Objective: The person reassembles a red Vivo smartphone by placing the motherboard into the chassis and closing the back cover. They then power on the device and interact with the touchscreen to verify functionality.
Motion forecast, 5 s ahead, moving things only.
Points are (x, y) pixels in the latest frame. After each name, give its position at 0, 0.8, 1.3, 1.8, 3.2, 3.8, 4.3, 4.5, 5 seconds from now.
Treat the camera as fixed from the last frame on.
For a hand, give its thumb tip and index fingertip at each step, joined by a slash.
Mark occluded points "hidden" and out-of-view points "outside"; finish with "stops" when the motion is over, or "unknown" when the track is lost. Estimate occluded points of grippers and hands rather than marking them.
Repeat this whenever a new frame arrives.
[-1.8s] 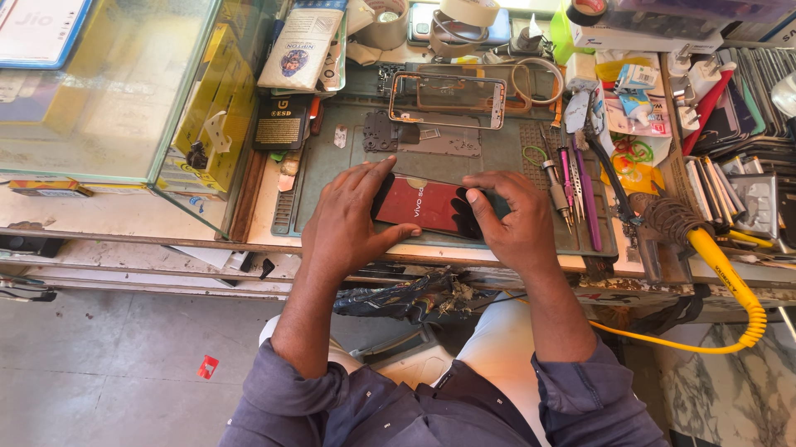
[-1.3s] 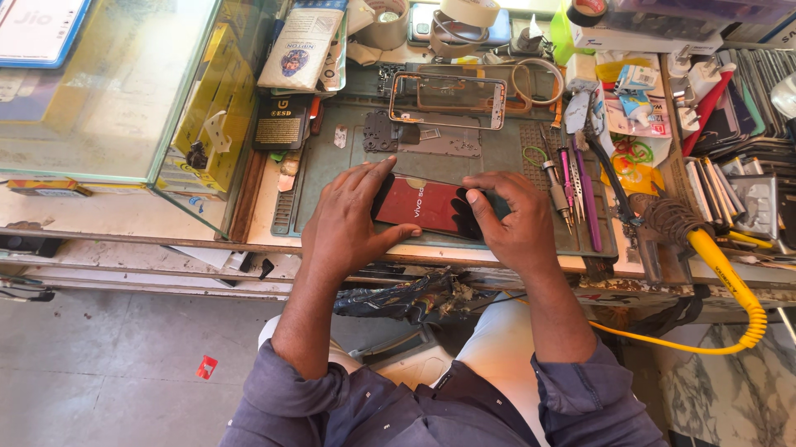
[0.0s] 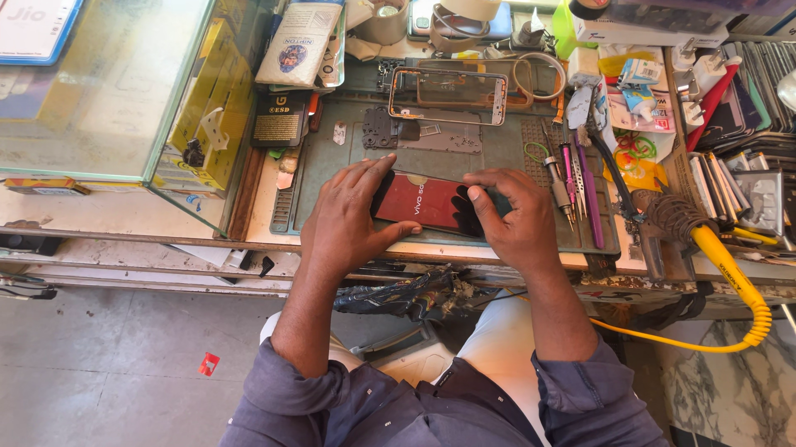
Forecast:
left hand: (419, 233)/(386, 153) (420, 232)/(389, 153) (418, 230)/(389, 151) (417, 237)/(375, 139) (365, 187)/(357, 160) (369, 186)/(361, 166) (369, 187)/(359, 162) (368, 186)/(357, 160) (363, 184)/(356, 161)
right hand: (471, 189)/(470, 181) (484, 185)/(476, 179) (482, 184)/(474, 176) (486, 183)/(473, 169) (447, 247)/(432, 211) (468, 219)/(460, 210) (452, 218)/(441, 188) (467, 215)/(453, 180) (469, 212)/(453, 183)

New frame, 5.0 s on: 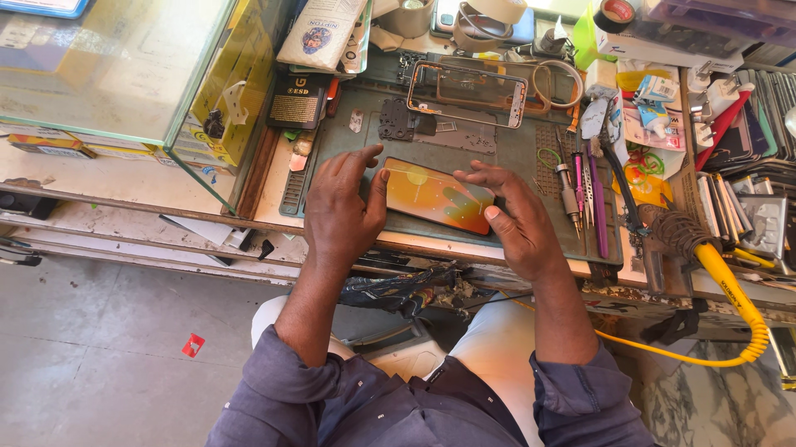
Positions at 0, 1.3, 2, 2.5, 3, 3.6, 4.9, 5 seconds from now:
left hand: (381, 171)/(377, 147) (376, 167)/(377, 149) (376, 167)/(376, 148) (373, 166)/(376, 149) (367, 165)/(374, 145) (372, 168)/(379, 155) (354, 169)/(364, 197) (349, 165)/(364, 193)
right hand: (486, 207)/(471, 177) (471, 206)/(470, 214) (472, 187)/(443, 177) (499, 179)/(463, 165) (527, 180)/(488, 162) (538, 176)/(498, 164) (549, 170)/(511, 176) (548, 169)/(511, 175)

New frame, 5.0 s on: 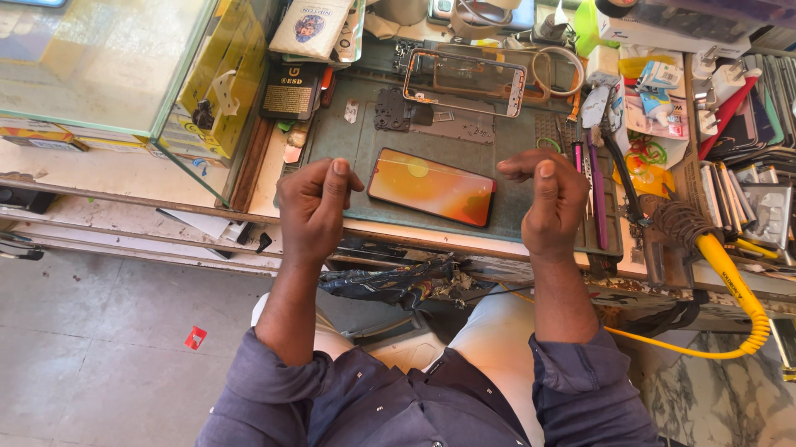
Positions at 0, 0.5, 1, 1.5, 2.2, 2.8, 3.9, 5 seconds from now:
left hand: (342, 158)/(358, 187) (374, 170)/(363, 192) (365, 179)/(370, 185) (363, 178)/(368, 184) (358, 174)/(358, 190) (355, 181)/(368, 184) stops
right hand: (547, 161)/(510, 168) (532, 159)/(502, 171) (539, 159)/(500, 168) (512, 176)/(481, 188) (542, 170)/(499, 183) (530, 173)/(489, 177) (533, 154)/(503, 176) (533, 157)/(497, 174)

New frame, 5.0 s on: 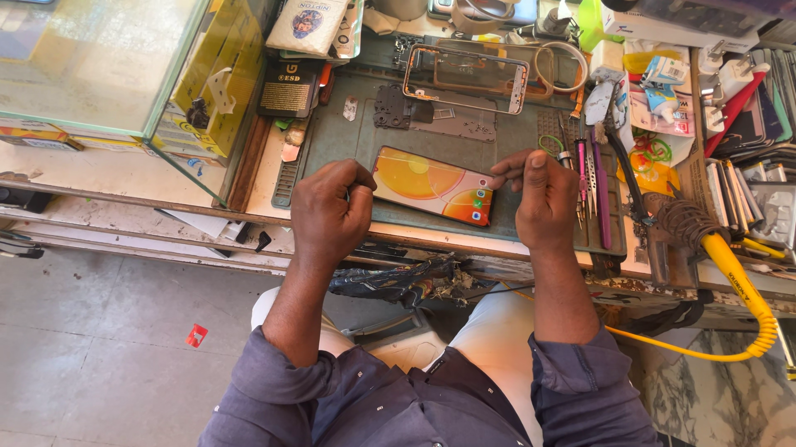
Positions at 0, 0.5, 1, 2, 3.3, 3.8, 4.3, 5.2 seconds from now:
right hand: (535, 156)/(498, 173) (511, 180)/(481, 192) (531, 172)/(489, 185) (448, 247)/(431, 197) (458, 204)/(450, 171) (463, 199)/(456, 172) (465, 219)/(451, 204) (481, 193)/(468, 186)

